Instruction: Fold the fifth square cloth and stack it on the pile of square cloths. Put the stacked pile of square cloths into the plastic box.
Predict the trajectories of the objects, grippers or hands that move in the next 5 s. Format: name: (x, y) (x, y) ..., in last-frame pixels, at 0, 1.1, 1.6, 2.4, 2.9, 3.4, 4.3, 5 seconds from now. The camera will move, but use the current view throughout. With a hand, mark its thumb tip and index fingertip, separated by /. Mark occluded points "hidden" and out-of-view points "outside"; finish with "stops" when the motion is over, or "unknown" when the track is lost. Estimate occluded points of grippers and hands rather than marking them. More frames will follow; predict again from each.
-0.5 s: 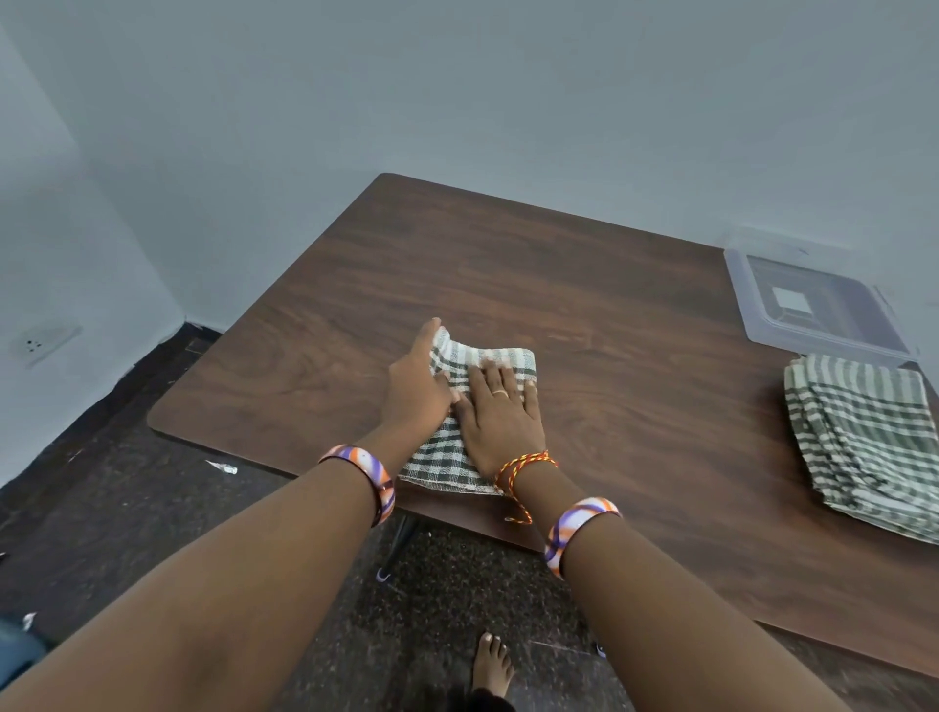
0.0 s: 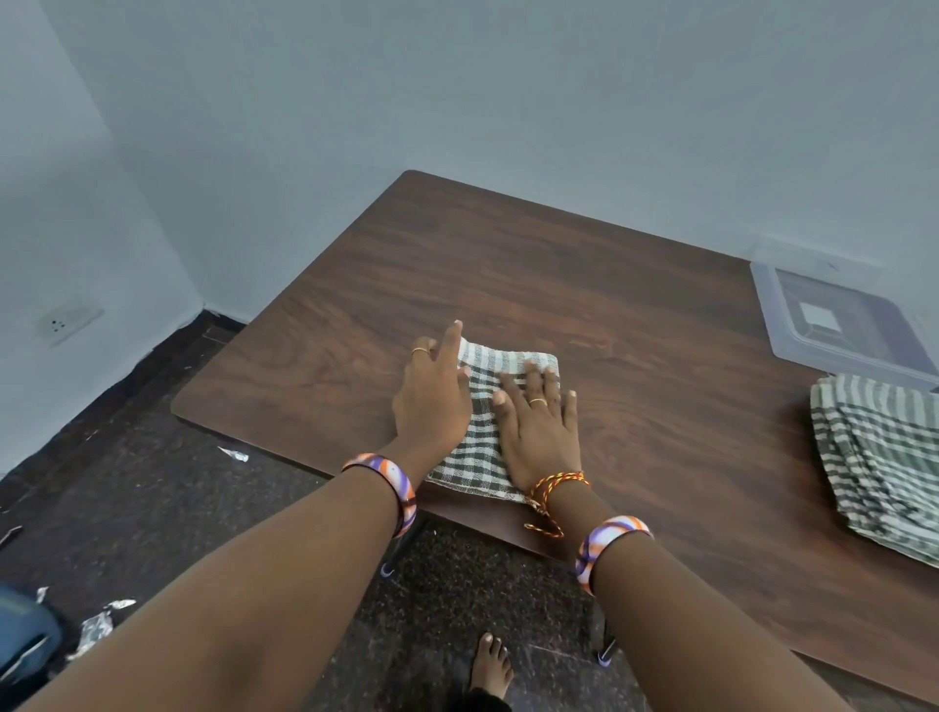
folded green-and-white checked cloth: (490, 420) (821, 443) (893, 448) hidden hidden hidden hidden hidden
pile of folded checked cloths: (883, 461) (883, 461) (794, 467) (810, 318) (794, 336) (774, 347) (614, 334) (618, 285)
clear plastic box: (839, 323) (839, 323) (839, 323) (839, 323) (839, 323) (832, 336) (662, 325) (641, 267)
left hand: (465, 369)/(450, 321) (790, 385)/(813, 313) (887, 430)/(816, 416) (934, 288)/(922, 301) (890, 265)/(841, 217) (841, 339)/(819, 301) (661, 331)/(646, 293) (633, 258)/(628, 229)
right hand: (504, 396)/(512, 367) (889, 419)/(904, 382) (915, 454)/(922, 450) outside (893, 290)/(916, 274) (863, 336)/(862, 317) (694, 326)/(695, 304) (662, 260)/(671, 248)

